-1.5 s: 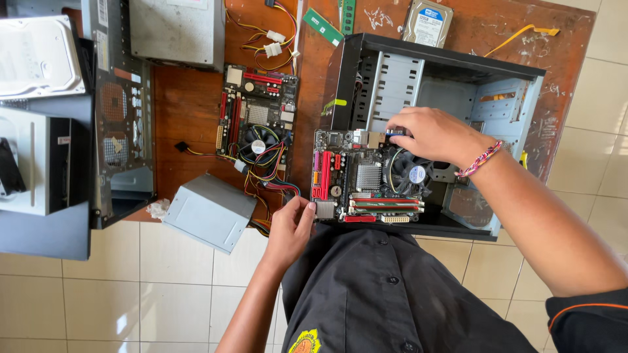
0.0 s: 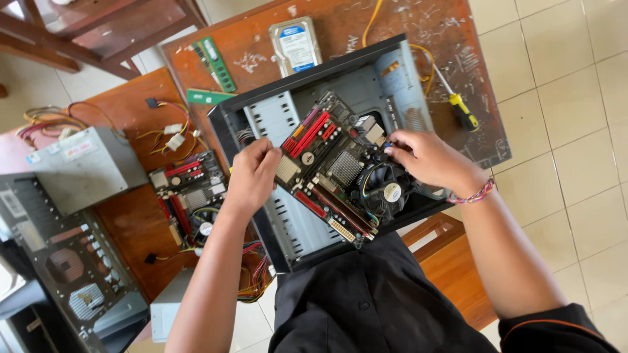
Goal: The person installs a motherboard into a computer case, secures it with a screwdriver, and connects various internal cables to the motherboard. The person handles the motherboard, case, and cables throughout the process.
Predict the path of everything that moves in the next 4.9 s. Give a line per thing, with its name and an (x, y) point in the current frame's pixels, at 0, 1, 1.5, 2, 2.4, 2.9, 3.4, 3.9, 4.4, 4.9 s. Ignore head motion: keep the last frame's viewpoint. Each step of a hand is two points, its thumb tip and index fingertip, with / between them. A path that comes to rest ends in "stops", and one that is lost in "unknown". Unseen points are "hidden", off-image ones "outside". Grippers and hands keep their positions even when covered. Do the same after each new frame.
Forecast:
motherboard with red slots, RAM and CPU fan: (341, 169) (388, 142) (395, 125) (375, 135) (374, 131) (354, 134) (357, 134) (358, 132) stops
left hand: (273, 149)/(277, 167) (348, 91)/(345, 97) (391, 137)/(350, 102) (365, 144)/(326, 121) (368, 140)/(318, 132) (351, 136)/(310, 136) (355, 134)/(313, 131) (351, 132)/(313, 129) (345, 130)/(314, 127) (344, 136)/(317, 125)
right hand: (390, 153)/(389, 154) (428, 146)/(425, 146) (437, 137)/(430, 136) (424, 138)/(421, 139) (462, 118)/(449, 117) (500, 129)/(484, 130) (475, 141)/(470, 105) (417, 143)/(416, 106) (408, 143)/(409, 104) (401, 144)/(405, 104)

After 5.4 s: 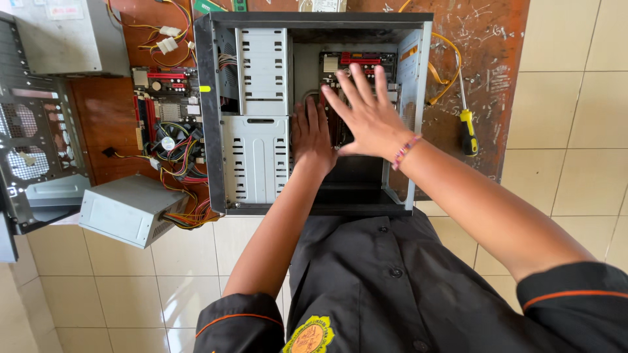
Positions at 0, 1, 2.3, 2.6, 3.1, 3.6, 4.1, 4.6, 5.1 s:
left hand: (332, 145)/(321, 103) (326, 144)/(318, 131) (325, 155)/(319, 124) (326, 156)/(322, 127) (328, 155)/(322, 126) (331, 149)/(321, 125) (342, 142)/(336, 117) (379, 156)/(383, 118) (386, 158)/(388, 121)
right hand: (344, 151)/(324, 86) (313, 110)/(322, 91) (380, 67)/(362, 53) (385, 68)/(359, 52) (360, 84)/(353, 82) (436, 109)/(426, 100) (463, 133)/(475, 106) (439, 136)/(444, 122) (434, 125)/(436, 122)

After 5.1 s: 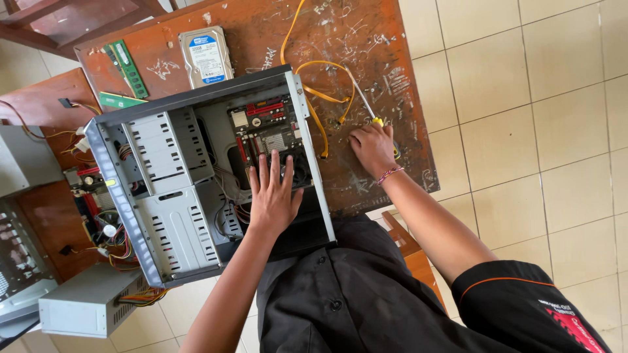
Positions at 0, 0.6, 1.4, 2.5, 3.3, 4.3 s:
left hand: (302, 189)/(289, 157) (250, 202)/(240, 175) (197, 224)/(173, 199) stops
right hand: (351, 139)/(352, 136) (324, 130)/(325, 129) (228, 138)/(228, 136) (255, 129)/(255, 129) (245, 121)/(248, 125) (247, 133)/(249, 129)

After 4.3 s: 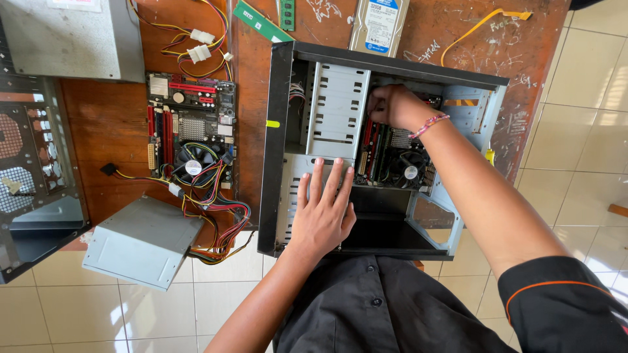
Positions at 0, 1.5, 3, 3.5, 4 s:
motherboard with red slots, RAM and CPU fan: (397, 142) (397, 142) (406, 140) (410, 141) (425, 146)
left hand: (348, 203)/(352, 169) (367, 207)/(372, 175) (411, 147)/(364, 133) (416, 149)/(371, 132) (420, 164)/(400, 149)
right hand: (375, 118)/(374, 113) (514, 149)/(516, 142) (474, 175)/(471, 167) (484, 179)/(479, 173) (503, 183)/(501, 175)

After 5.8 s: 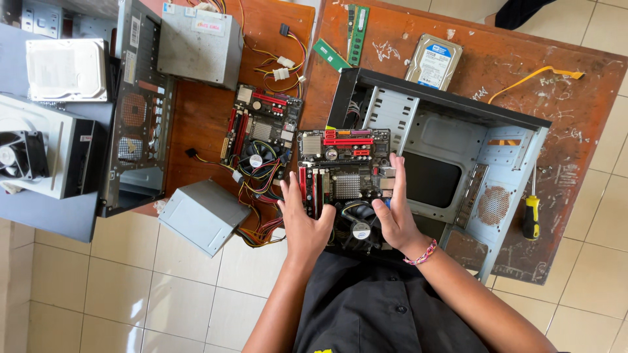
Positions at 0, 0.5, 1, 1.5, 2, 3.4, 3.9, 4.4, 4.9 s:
front-panel cable bundle with connectors: hidden hidden (392, 198) (419, 155) (433, 134) (429, 125) (417, 159) (413, 189) (426, 141)
left hand: (327, 207)/(293, 171) (335, 195)/(301, 157) (361, 184)/(346, 142) (354, 183)/(341, 145) (345, 178)/(335, 146) (401, 139)/(405, 134) (410, 166)/(413, 165) (410, 184)/(412, 187) (384, 157)/(393, 145)
right hand: (375, 200)/(400, 159) (439, 168)/(461, 139) (368, 191)/(382, 178) (411, 172)/(412, 170) (445, 138)/(452, 152) (451, 105)/(404, 127) (425, 172)/(425, 163) (448, 204)/(427, 210) (440, 180)/(433, 179)

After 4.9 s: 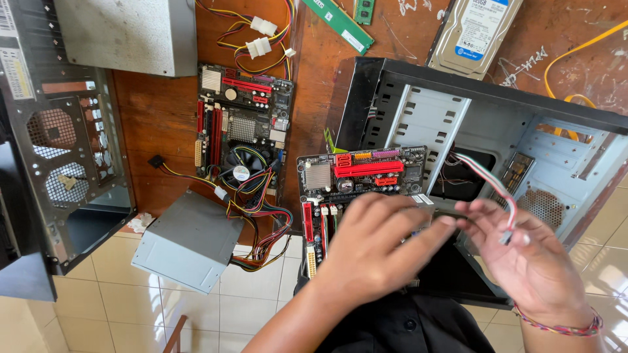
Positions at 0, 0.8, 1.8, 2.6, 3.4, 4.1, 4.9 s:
motherboard with red slots, RAM and CPU fan: (363, 214) (363, 214) (366, 217) (366, 224) (369, 220) (374, 222) (380, 219)
front-panel cable bundle with connectors: (496, 191) (497, 141) (493, 198) (490, 211) (474, 134) (439, 141) (443, 148)
left hand: (439, 237)/(454, 222) (314, 211)/(290, 180) (299, 231)/(315, 209) (308, 279)/(295, 243) (345, 246)/(301, 189) (347, 247)/(311, 187) (353, 241)/(321, 175)
right hand: (505, 238)/(492, 230) (490, 167)/(497, 154) (503, 223)/(499, 214) (497, 230)/(501, 224) (462, 148)/(466, 136) (411, 154)/(418, 144) (409, 169)/(417, 163)

